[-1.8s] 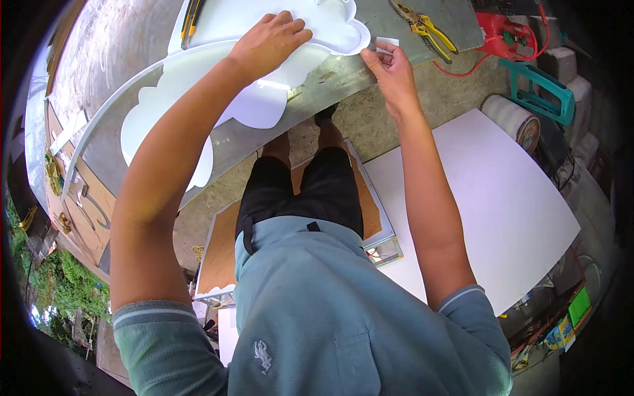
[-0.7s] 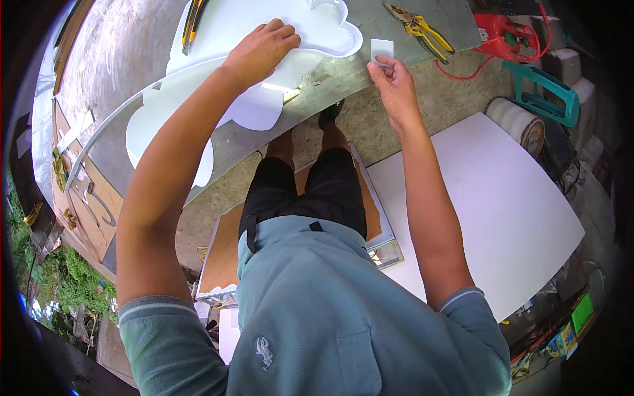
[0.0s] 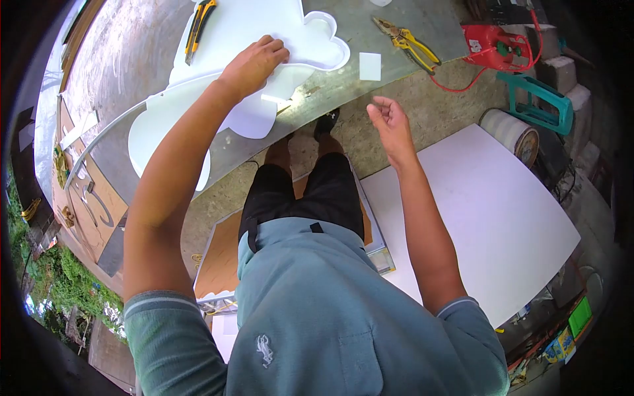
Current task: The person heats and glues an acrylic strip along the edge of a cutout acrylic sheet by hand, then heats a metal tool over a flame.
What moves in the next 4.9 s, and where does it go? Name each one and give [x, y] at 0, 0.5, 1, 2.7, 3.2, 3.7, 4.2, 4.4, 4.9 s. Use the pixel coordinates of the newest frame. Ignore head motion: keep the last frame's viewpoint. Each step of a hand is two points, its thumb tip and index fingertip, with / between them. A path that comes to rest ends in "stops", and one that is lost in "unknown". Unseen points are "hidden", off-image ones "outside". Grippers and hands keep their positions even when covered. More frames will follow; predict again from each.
metal rod tool with white wrapped handle: hidden hidden hidden hidden hidden hidden [591, 80] [480, 72] [332, 61]
long white acrylic strip: [193, 78] [184, 92] [172, 92] [179, 85] [179, 85] [179, 85] [179, 85] [179, 85] hidden
left hand: [269, 68]/[282, 59] [261, 77]/[275, 61] [273, 95]/[274, 53] unknown
right hand: [368, 107]/[373, 100] [432, 134]/[436, 126] [461, 127]/[464, 122] unknown

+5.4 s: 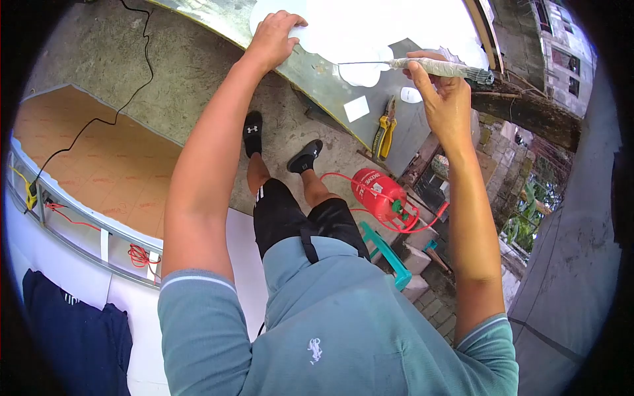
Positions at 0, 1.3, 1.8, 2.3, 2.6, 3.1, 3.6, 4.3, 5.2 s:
right hand: [410, 63]/[410, 59] [415, 63]/[412, 59] [417, 65]/[414, 59] stops

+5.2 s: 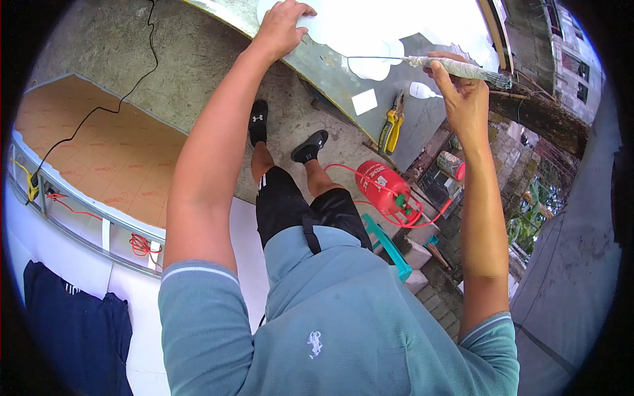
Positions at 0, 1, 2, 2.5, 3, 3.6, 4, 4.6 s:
metal rod tool with white wrapped handle: [448, 66] [444, 66] [440, 69] [534, 130] [524, 223] [498, 243] [503, 273] [484, 231]
left hand: [304, 27]/[312, 12] [304, 29]/[314, 13] [310, 32]/[318, 15] [310, 38]/[314, 25] [347, 88]/[345, 79] [365, 85]/[364, 80] [318, 143]/[318, 141] [346, 186]/[342, 184]
right hand: [433, 63]/[429, 57] [431, 67]/[429, 60] [443, 75]/[445, 67] [531, 130]/[531, 118] [523, 225]/[533, 217] [498, 245]/[507, 238] [503, 273]/[510, 268] [483, 232]/[486, 233]

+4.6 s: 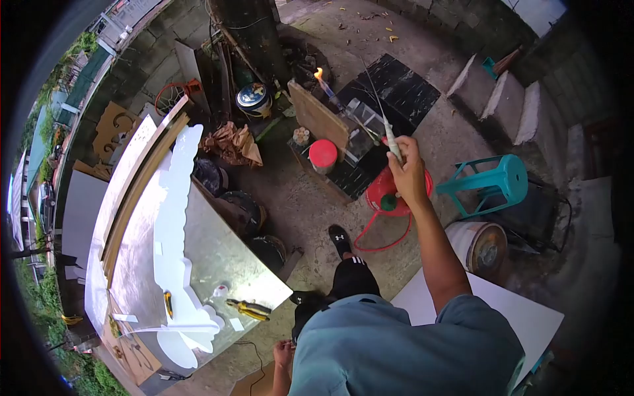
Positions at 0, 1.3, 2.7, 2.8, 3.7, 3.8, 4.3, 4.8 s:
metal rod tool with white wrapped handle: [392, 142] [345, 121] stops
thin metal tool with slim handle: [365, 128] hidden hidden hidden [350, 116] stops
left hand: [288, 343]/[289, 341] [304, 354]/[305, 355] [308, 359]/[309, 359] [307, 359]/[308, 358] [306, 361]/[306, 360] stops
right hand: [389, 156]/[391, 143] [344, 131]/[348, 122] [341, 128]/[346, 120] [341, 128]/[347, 120] [356, 123]/[359, 118] [357, 123]/[359, 118] [361, 118]/[361, 114] [359, 118]/[359, 115]

